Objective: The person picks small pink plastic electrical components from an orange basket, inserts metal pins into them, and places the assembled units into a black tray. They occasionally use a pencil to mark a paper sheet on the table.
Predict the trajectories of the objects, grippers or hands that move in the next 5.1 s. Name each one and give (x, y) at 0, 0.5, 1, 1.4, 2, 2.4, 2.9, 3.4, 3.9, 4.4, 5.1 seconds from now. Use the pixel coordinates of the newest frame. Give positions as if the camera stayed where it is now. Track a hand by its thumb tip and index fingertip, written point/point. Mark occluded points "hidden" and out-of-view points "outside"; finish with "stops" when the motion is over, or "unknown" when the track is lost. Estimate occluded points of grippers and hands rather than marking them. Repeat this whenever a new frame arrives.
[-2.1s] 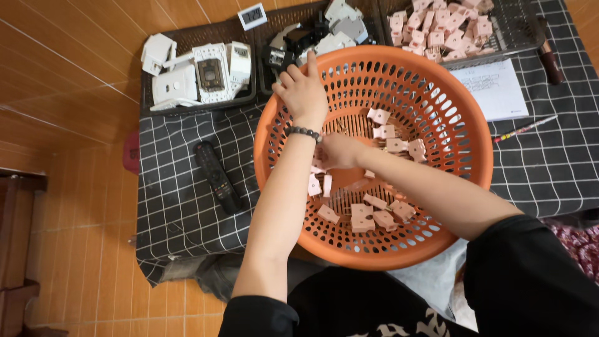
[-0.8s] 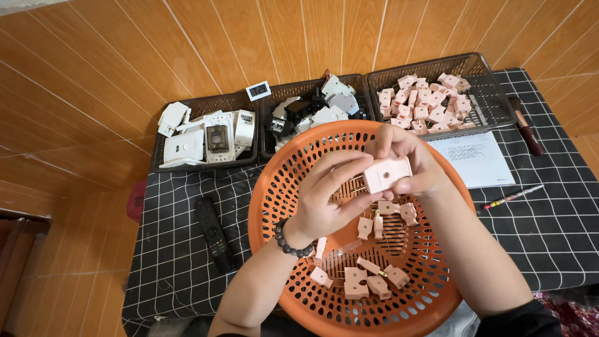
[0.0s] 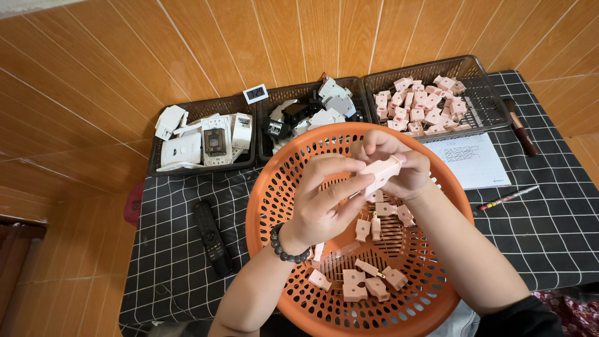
pink plastic plug with metal pins: (379, 174) (368, 170) (365, 166) (367, 167) (364, 167) (351, 163) (364, 169) (362, 168) (365, 154) (363, 158) (365, 152)
left hand: (366, 187)/(373, 175) (366, 184)/(349, 158) (360, 166)/(362, 144) (365, 182)/(352, 153) (353, 169)/(356, 173) (348, 160)/(353, 152) (361, 172)/(359, 160) (354, 175)/(358, 158) (349, 165)/(352, 140) (351, 170)/(357, 155) (353, 164)/(348, 137)
right hand: (396, 160)/(370, 148) (386, 165)/(369, 165) (386, 176)/(345, 135) (392, 159)/(349, 151) (386, 175)/(354, 154) (372, 159)/(351, 153) (351, 163)/(333, 163) (383, 165)/(346, 159) (395, 159)/(377, 141) (370, 142)/(356, 136) (383, 143)/(371, 145)

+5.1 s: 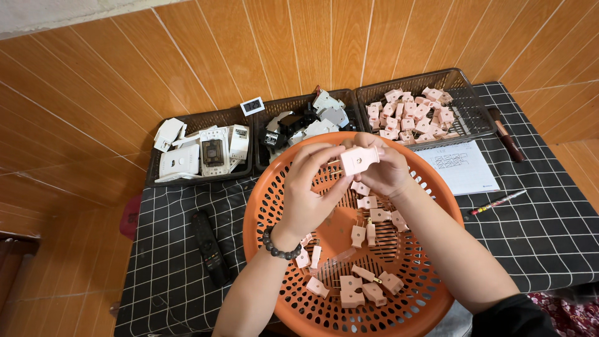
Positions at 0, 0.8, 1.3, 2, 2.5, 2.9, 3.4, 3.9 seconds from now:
pink plastic plug with metal pins: (358, 159) (350, 159) (351, 159) (348, 158) (346, 163) (349, 169) (344, 165) (350, 160)
left hand: (347, 170)/(342, 145) (347, 170)/(339, 147) (350, 173)/(341, 148) (350, 171)/(336, 142) (339, 170)/(341, 170) (346, 174)/(345, 161) (338, 164)/(340, 153) (348, 175)/(337, 146)
right hand: (375, 151)/(364, 153) (370, 154)/(357, 155) (373, 150)/(351, 153) (371, 149)/(339, 149) (366, 157)/(342, 154) (352, 155)/(337, 158) (366, 163)/(353, 159) (372, 154)/(342, 148)

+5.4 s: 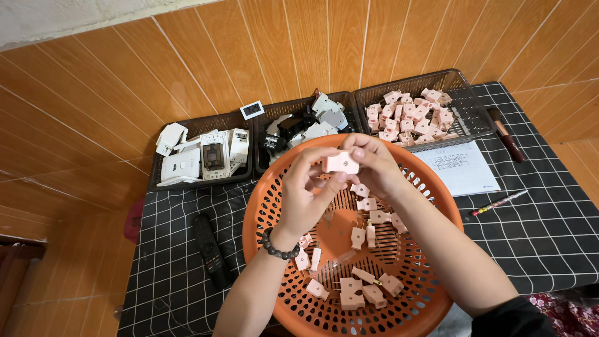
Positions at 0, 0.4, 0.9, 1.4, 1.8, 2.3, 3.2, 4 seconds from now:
pink plastic plug with metal pins: (342, 164) (358, 165) (340, 159) (337, 152) (345, 159) (343, 157) (345, 159) (338, 151)
left hand: (340, 174)/(333, 152) (345, 180)/(348, 155) (331, 165)/(330, 142) (327, 165)/(319, 143) (337, 170)/(326, 155) (334, 164)/(332, 140) (339, 170)/(327, 150) (328, 164)/(319, 141)
right hand: (353, 151)/(340, 153) (360, 140)/(355, 148) (349, 170)/(353, 149) (358, 156)/(345, 133) (366, 151)/(345, 146) (355, 167)/(344, 141) (365, 156)/(342, 145) (358, 155)/(338, 133)

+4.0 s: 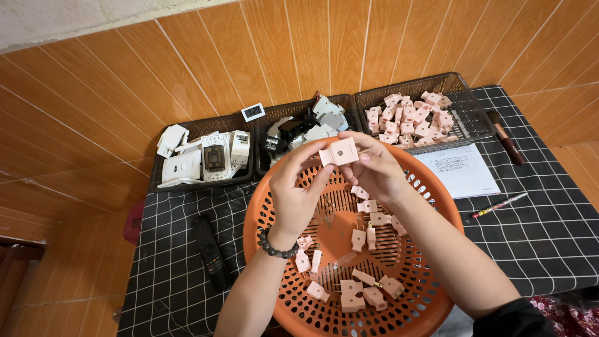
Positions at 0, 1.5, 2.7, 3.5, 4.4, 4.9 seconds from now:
pink plastic plug with metal pins: (340, 153) (331, 166) (345, 150) (327, 165) (338, 150) (343, 140)
left hand: (330, 165)/(321, 142) (336, 168)/(329, 149) (339, 164)/(334, 149) (326, 163)/(321, 149) (323, 160)/(324, 146) (321, 152)/(311, 131)
right hand: (359, 156)/(339, 135) (344, 164)/(321, 157) (352, 152)/(350, 144) (332, 182)/(329, 152) (351, 157)/(335, 139) (351, 147)/(342, 135)

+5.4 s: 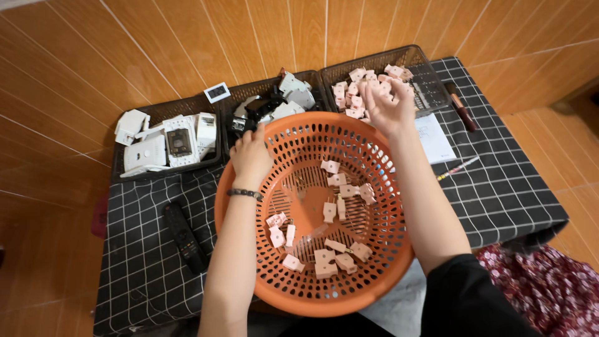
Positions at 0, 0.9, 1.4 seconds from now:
pencil with red eraser: (458, 168) (445, 164) (464, 129)
right hand: (391, 78)/(380, 85) (448, 165)/(454, 160) (446, 122)/(437, 113)

